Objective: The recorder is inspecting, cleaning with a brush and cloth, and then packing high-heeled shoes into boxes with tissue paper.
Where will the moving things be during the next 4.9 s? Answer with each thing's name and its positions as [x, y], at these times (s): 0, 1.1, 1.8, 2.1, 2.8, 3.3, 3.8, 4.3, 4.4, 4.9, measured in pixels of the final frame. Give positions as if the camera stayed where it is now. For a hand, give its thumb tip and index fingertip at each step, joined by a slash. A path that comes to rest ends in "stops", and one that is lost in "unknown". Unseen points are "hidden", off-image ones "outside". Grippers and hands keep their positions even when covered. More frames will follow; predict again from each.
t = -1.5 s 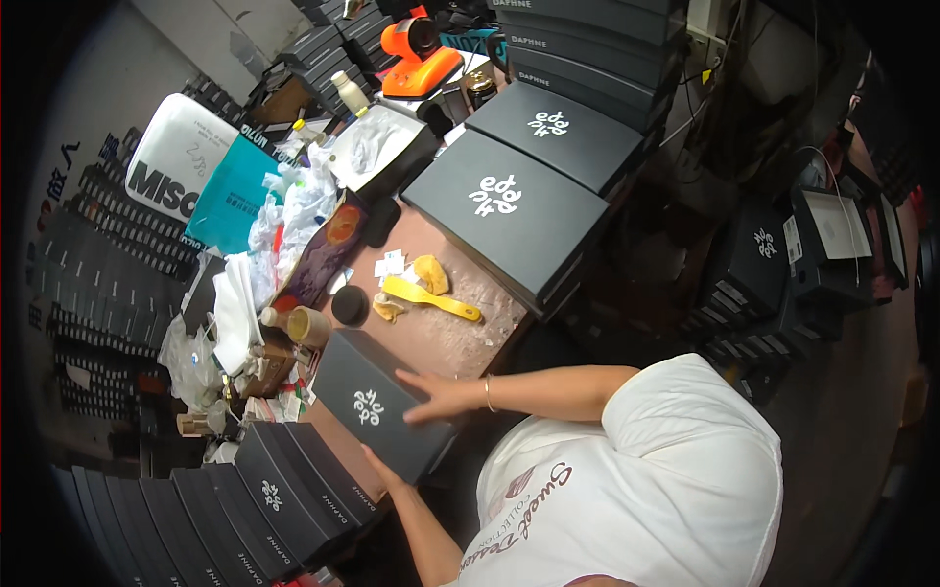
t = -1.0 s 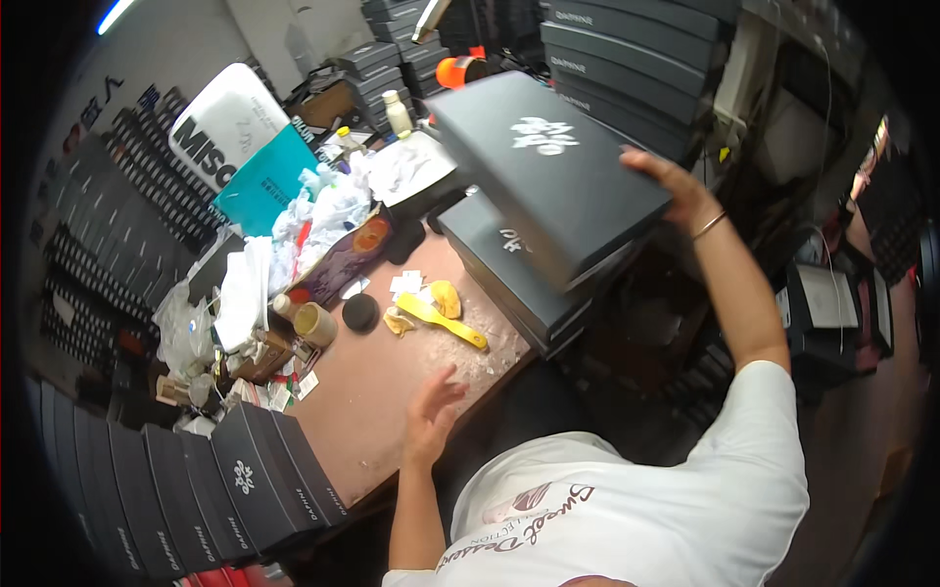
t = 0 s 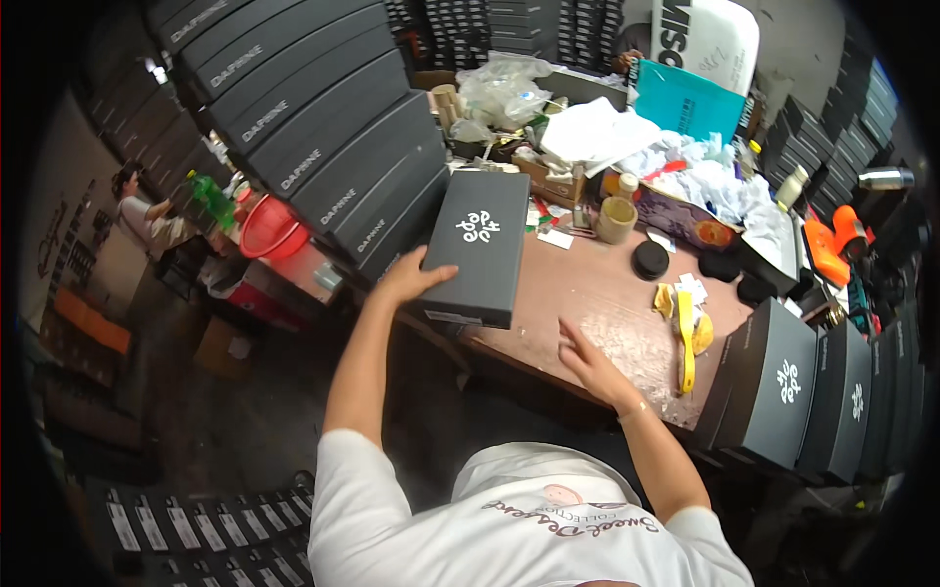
closed dark gray shoebox: [848, 402] [848, 402] [848, 402] [848, 402] [831, 396] [794, 371] stops
dark gray shoebox base: [476, 261] [621, 347] stops
shoebox lid with white interior: [477, 238] [518, 314] stops
black high-heeled sandal: hidden hidden [631, 348] [631, 348] [631, 348] [631, 348] [638, 325] [666, 315] [679, 323] [594, 319]
white foam wrapping sheet: hidden [665, 311] [665, 311] [601, 299] [592, 300] [583, 299] [555, 311] [564, 307] [556, 307] [586, 306]
crumpled white tissue wad: hidden hidden [623, 380] [623, 380] [623, 380] [623, 380] [640, 378] [651, 370] [668, 366] [595, 382]
left hand: [455, 271]/[430, 252] [516, 356]/[510, 310] [539, 382]/[538, 392] [560, 324]/[555, 303] [564, 349]/[559, 326] [579, 356]/[582, 326] [593, 353]/[599, 336] [596, 356]/[600, 341] [599, 350]/[598, 329] [579, 330]/[605, 339]
right hand: [557, 356]/[562, 320] [586, 400]/[604, 355] [542, 427]/[549, 392] [727, 423]/[748, 409] [838, 480]/[832, 468] [658, 435]/[662, 416] [650, 334]/[648, 290] [670, 309]/[686, 263] [679, 307]/[708, 262] [601, 401]/[610, 357]

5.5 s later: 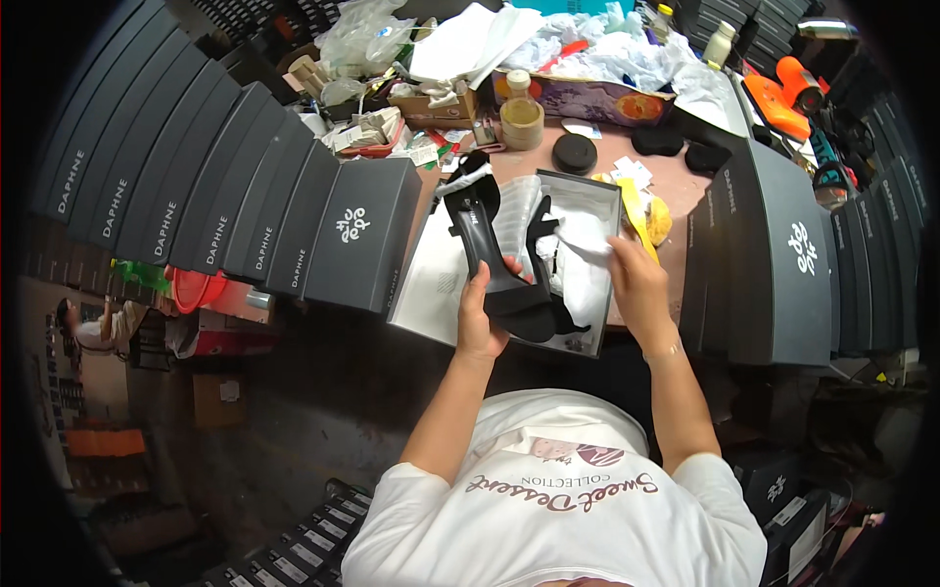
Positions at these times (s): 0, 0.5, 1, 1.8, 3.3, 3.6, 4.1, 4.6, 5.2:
black high-heeled sandal: [492, 252] [514, 246] [411, 268] [406, 283] [433, 307] [454, 312] [452, 321] [411, 307] [456, 318]
yellow brush: [636, 217] [645, 210] [480, 322] [477, 347] [569, 234] [562, 209] [518, 230] [476, 212] [561, 190]
white foam wrapping sheet: [515, 217] [515, 217] [515, 217] [515, 217] [526, 244] [564, 257] stops
crumpled white tissue wad: [582, 238] [572, 266] [572, 266] [572, 266] hidden hidden hidden hidden hidden
left hand: [476, 262]/[507, 261] [519, 265]/[516, 251] [396, 265]/[426, 255] [379, 302]/[431, 281] [444, 344]/[448, 321] [470, 355]/[453, 326] [426, 342]/[414, 333] [379, 281]/[389, 264] [410, 280]/[441, 265]
right hand: [610, 257]/[611, 243] [650, 234]/[658, 213] [563, 295]/[547, 266] [525, 370]/[500, 339] [598, 282]/[595, 246] [602, 240]/[591, 216] [557, 309]/[522, 278] [528, 259]/[510, 211] [586, 248]/[585, 211]

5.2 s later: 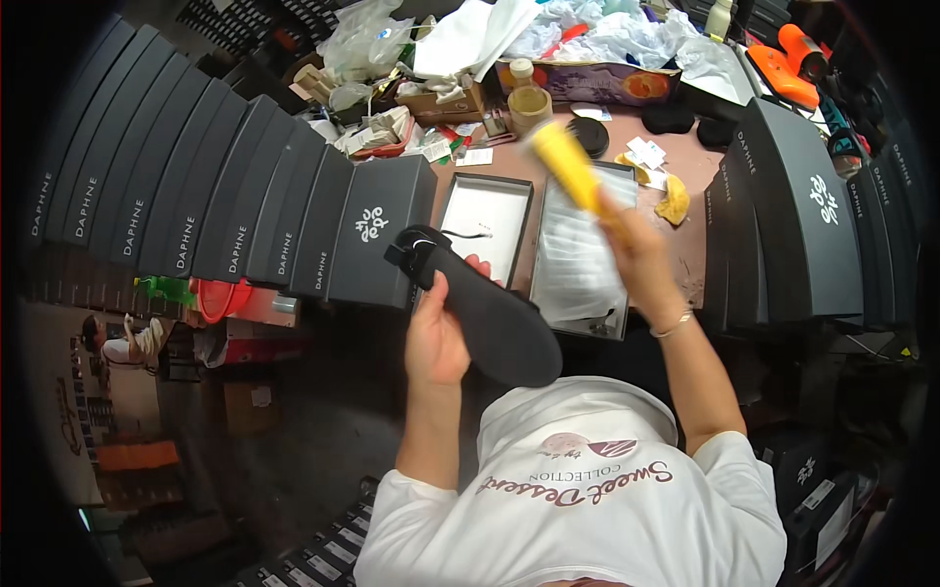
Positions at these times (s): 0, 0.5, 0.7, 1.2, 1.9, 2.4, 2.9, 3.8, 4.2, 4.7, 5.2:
black high-heeled sandal: [479, 308] [482, 289] [489, 273] [474, 208] [501, 269] [482, 297] [497, 276] [532, 304] [475, 216] stops
black high-heeled sandal: [557, 271] [557, 271] [557, 271] [557, 271] [557, 271] [557, 271] [557, 271] [557, 271] [557, 271] [557, 271] [565, 237]
yellow brush: [573, 173] [698, 238] stops
black oval cleaning pad: [667, 119] [667, 119] [667, 119] [646, 113] [500, 232] [481, 276] [580, 231] [545, 245] [667, 245] [537, 254] [633, 307]
left hand: [430, 273]/[460, 257] [438, 269]/[462, 256] [457, 266]/[464, 256] [444, 226]/[458, 216] [448, 245]/[494, 234] [440, 280]/[499, 265] [469, 278]/[524, 276] [526, 345]/[532, 334] [564, 287]/[551, 252] [500, 327]/[506, 345] [554, 279]/[568, 274]
right hand: [603, 230]/[599, 193] [670, 219]/[685, 191] [660, 156]/[662, 129] [648, 132]/[656, 119] [506, 263]/[494, 236] [501, 319]/[481, 301] [594, 262]/[586, 217] [564, 277]/[540, 252] [666, 242]/[667, 222] [532, 277]/[533, 247] [632, 324]/[632, 295]

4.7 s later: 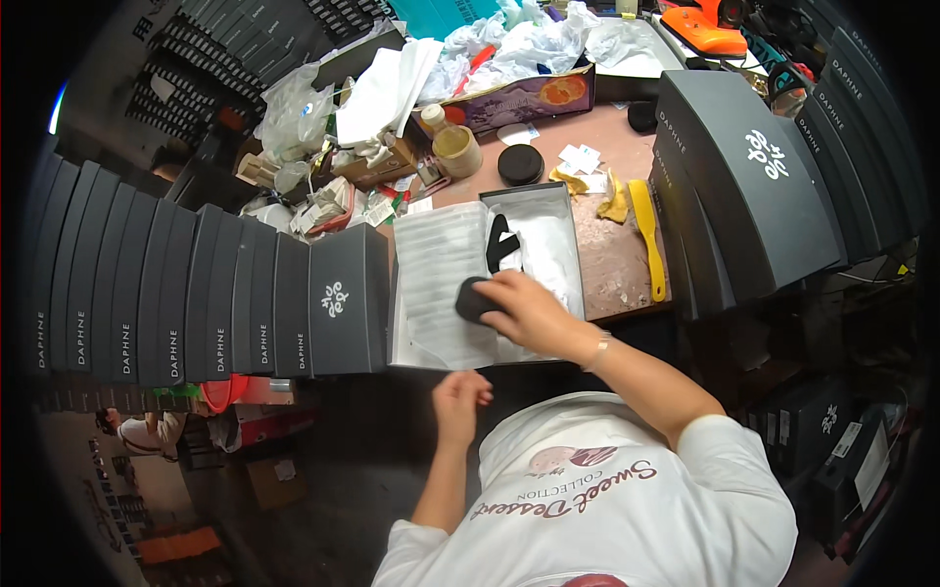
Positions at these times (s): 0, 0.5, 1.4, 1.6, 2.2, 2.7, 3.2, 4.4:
black high-heeled sandal: [501, 249] [512, 271] [473, 271] [474, 276] [490, 292] [483, 335] [492, 342] [430, 291]
black oval cleaning pad: [480, 299] [588, 326] [550, 144] [535, 157] [495, 287] [510, 346] [546, 276] [589, 187]
left hand: [469, 371]/[481, 385] [518, 309]/[531, 301] [431, 246]/[463, 233] [427, 253]/[468, 244] [447, 266]/[489, 262] [446, 327]/[493, 311] [464, 346]/[508, 334] [414, 289]/[423, 266]
right hand: [487, 318]/[482, 289] [594, 341]/[588, 313] [548, 151]/[544, 128] [536, 157]/[527, 140] [503, 319]/[489, 306] [516, 359]/[494, 340] [555, 303]/[528, 289] [518, 341]/[498, 254]

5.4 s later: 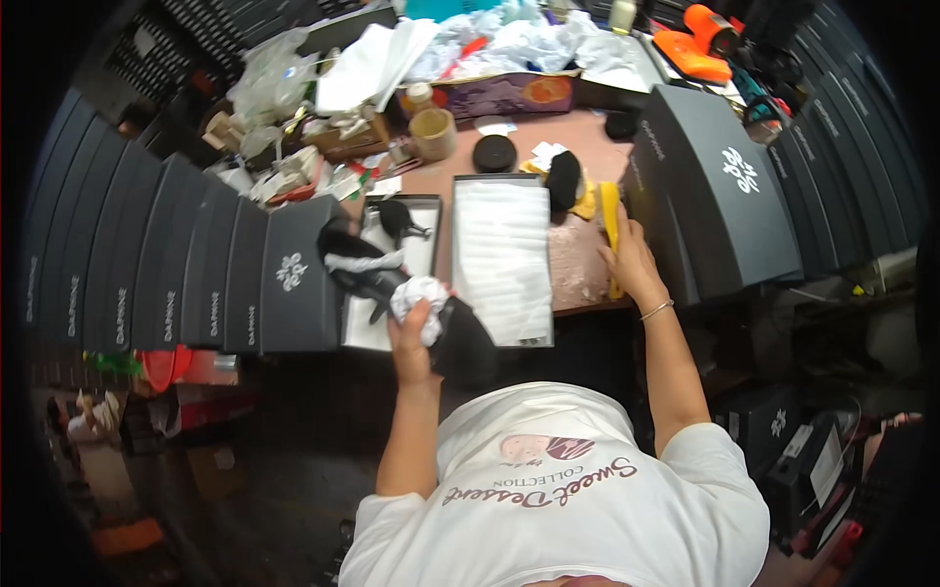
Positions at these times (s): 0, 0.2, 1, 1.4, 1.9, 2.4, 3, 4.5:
black high-heeled sandal: [411, 301] [396, 287] [320, 310] [326, 302] [437, 307] [457, 319] stops
yellow brush: [611, 235] [609, 221] [426, 309] [471, 362] [583, 213] stops
crumpled white tissue wad: [420, 304] [411, 289] [353, 296] [330, 294] [458, 321] [463, 368] hidden hidden
left hand: [425, 299]/[419, 275] [415, 286]/[403, 260] [349, 290]/[321, 272] [338, 282]/[326, 262] [437, 302]/[451, 274] [436, 298]/[474, 280] [436, 299]/[475, 284] [413, 333]/[425, 303]
right hand: [601, 249]/[617, 203] [609, 247]/[620, 213] [475, 365]/[454, 321] [520, 380]/[499, 339] [491, 315]/[469, 273] [476, 369]/[458, 346] [459, 426]/[465, 372] [485, 332]/[463, 346]

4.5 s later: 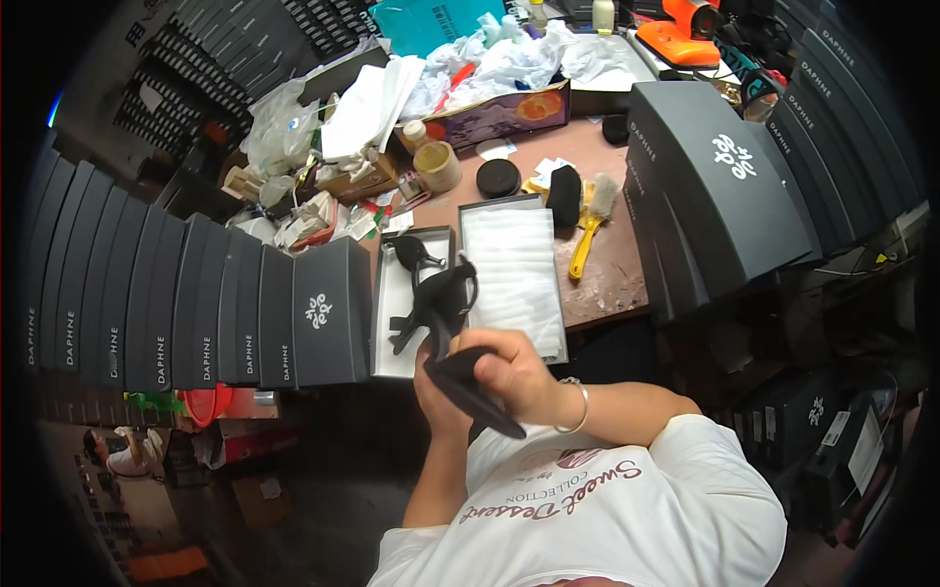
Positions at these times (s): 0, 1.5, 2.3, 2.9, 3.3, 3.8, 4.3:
black high-heeled sandal: [411, 279] [411, 279] [411, 279] [402, 289] [375, 331] [433, 364] [391, 280]
black high-heeled sandal: [458, 345] [429, 323] [490, 285] [490, 285] [490, 285] [490, 285] [490, 274]
black oval cleaning pad: [564, 197] [464, 330] [526, 284] [515, 289] [505, 317] [543, 271] [577, 229]
left hand: [428, 362]/[438, 332] [427, 336]/[441, 323] [487, 336]/[528, 347] [393, 297]/[406, 288] [365, 321]/[379, 303] [428, 335]/[407, 314] [425, 300]/[409, 279]
right hand: [471, 360]/[458, 373] [480, 349]/[453, 333] [531, 282]/[523, 259] [522, 294]/[513, 272] [520, 322]/[503, 294] [489, 386]/[468, 381] [507, 343]/[491, 307]

